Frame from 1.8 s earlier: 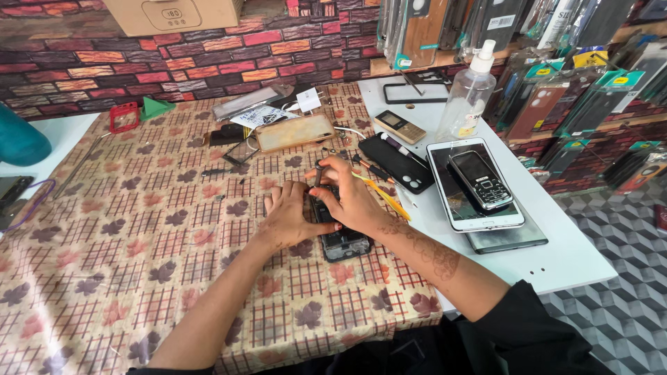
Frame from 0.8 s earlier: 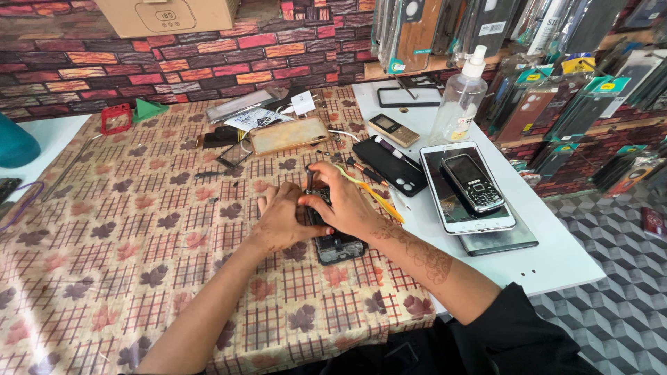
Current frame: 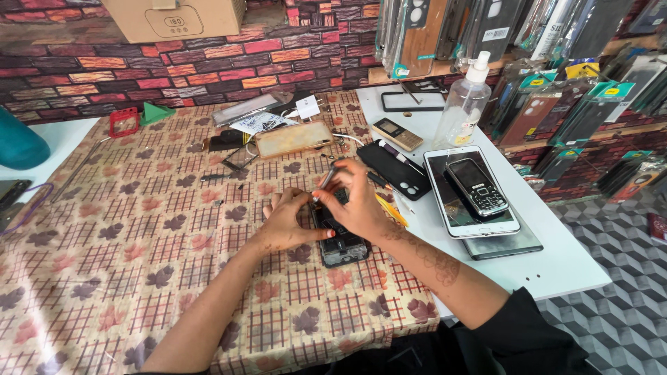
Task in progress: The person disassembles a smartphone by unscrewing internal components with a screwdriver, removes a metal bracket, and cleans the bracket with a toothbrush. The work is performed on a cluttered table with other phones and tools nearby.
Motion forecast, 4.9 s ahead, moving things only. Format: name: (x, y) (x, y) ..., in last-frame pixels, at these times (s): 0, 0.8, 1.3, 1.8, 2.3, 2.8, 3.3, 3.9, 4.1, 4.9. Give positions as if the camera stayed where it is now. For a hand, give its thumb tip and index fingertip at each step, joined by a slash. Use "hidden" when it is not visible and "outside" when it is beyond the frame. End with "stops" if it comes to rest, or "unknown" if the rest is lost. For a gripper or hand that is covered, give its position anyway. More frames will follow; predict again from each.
silver precision screwdriver: (327, 180) (338, 176) (334, 177) (334, 176) (318, 193) (321, 191) (320, 190) (311, 212) (311, 212) (355, 156)
left hand: (331, 241)/(314, 197) (279, 216)/(279, 211) (266, 226)/(267, 214) (295, 216)/(295, 215) (289, 225)/(290, 218) (276, 234)/(276, 220) (284, 232)/(289, 223) (279, 236)/(273, 222) (279, 236)/(274, 222) (308, 215)/(312, 192)
right hand: (319, 194)/(338, 164) (329, 184)/(351, 156) (325, 186)/(347, 162) (324, 184)/(348, 160) (311, 207)/(327, 179) (313, 202)/(333, 177) (313, 203)/(333, 177) (308, 223)/(328, 199) (309, 222)/(328, 199) (347, 162)/(372, 142)

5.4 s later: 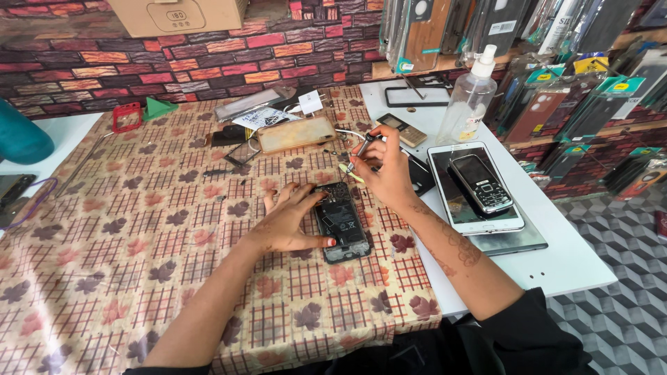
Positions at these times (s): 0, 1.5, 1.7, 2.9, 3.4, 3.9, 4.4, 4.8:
silver precision screwdriver: (360, 153) (360, 155) (360, 154) (346, 157) (350, 146) (347, 150) (339, 158) (338, 162)
right hand: (355, 159)/(373, 136) (355, 162)/(371, 136) (355, 160)/(373, 135) (341, 166)/(354, 137) (346, 158)/(357, 128) (343, 156)/(357, 133) (337, 168)/(346, 138) (340, 170)/(342, 141)

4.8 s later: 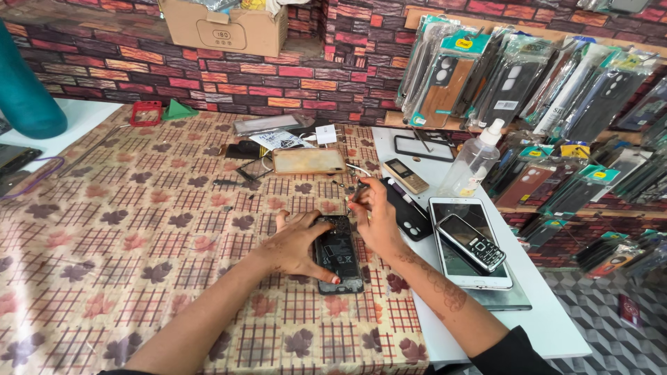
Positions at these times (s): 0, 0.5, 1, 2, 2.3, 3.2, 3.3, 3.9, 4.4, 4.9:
left hand: (332, 288)/(328, 225) (333, 288)/(328, 225) (331, 290)/(328, 226) (344, 274)/(338, 223) (345, 274)/(340, 223) (346, 273)/(342, 222) (345, 274)/(341, 222) (343, 273)/(343, 222) (316, 221)/(315, 212) (278, 244)/(273, 229)
right hand: (355, 202)/(364, 177) (351, 206)/(366, 183) (351, 205)/(365, 181) (341, 208)/(356, 178) (352, 204)/(366, 172) (355, 202)/(370, 174) (355, 202)/(368, 175) (354, 204)/(373, 174) (361, 204)/(378, 177) (362, 203)/(379, 178)

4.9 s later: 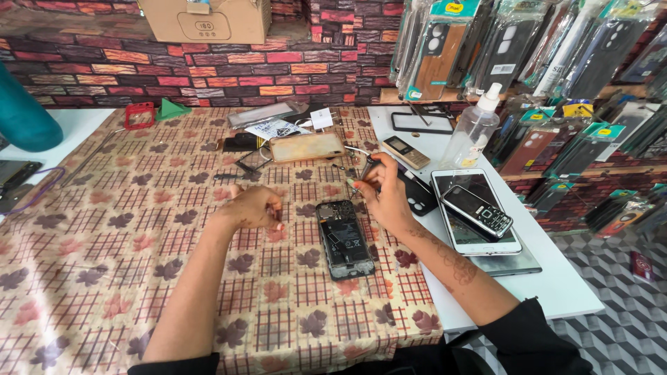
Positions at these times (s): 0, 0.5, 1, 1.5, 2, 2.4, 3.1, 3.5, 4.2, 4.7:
silver precision screwdriver: (364, 174) (362, 170) (363, 171) (360, 171) (360, 174) (361, 180) (371, 172) (344, 202) (339, 210) (343, 205)
left hand: (280, 231)/(275, 217) (278, 234)/(269, 222) (285, 219)/(278, 212) (298, 224)/(293, 216) (290, 228)/(291, 219) (289, 227)/(292, 221) (307, 223)/(300, 219) (304, 229)/(297, 220) stops
right hand: (360, 182)/(375, 155) (360, 183)/(372, 153) (358, 184)/(373, 153) (357, 186)/(370, 153) (357, 187)/(367, 156) (354, 189)/(368, 162) (364, 183)/(385, 156) (344, 209)/(353, 183) (337, 217)/(347, 197) (341, 213)/(352, 191)

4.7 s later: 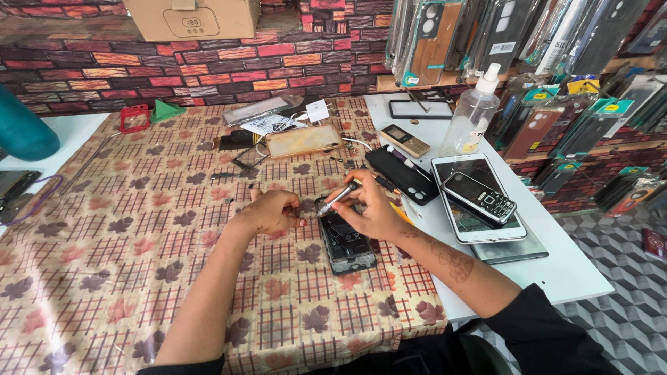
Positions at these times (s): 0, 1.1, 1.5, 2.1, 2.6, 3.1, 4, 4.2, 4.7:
silver precision screwdriver: (339, 198) (366, 176) (367, 174) (367, 174) (365, 172) (355, 178) stops
left hand: (305, 225)/(294, 216) (335, 245)/(339, 213) (335, 244)/(338, 213) (336, 244)/(339, 212) (335, 244)/(338, 213) (335, 243)/(338, 212) (335, 245)/(339, 214) (334, 245)/(337, 212) (335, 245)/(333, 192)
right hand: (337, 206)/(346, 184) (369, 172)/(380, 147) (371, 172)/(381, 147) (371, 171)/(381, 147) (364, 174)/(374, 146) (356, 184)/(356, 154) (355, 187)/(361, 165) (358, 179)/(363, 158) (349, 196)/(359, 162)

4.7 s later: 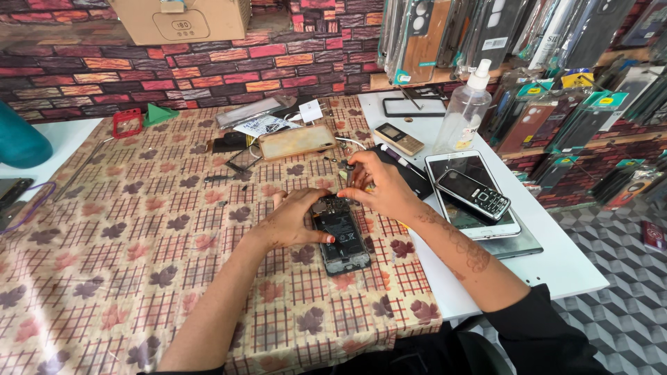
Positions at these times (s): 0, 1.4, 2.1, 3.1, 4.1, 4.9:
left hand: (331, 245)/(328, 192) (331, 244)/(331, 201) (330, 245)/(330, 205) stops
right hand: (344, 196)/(353, 161) (346, 190)/(348, 160) (349, 191)/(348, 158) (352, 181)/(357, 152) (354, 180)/(359, 148) (348, 196)/(355, 157)

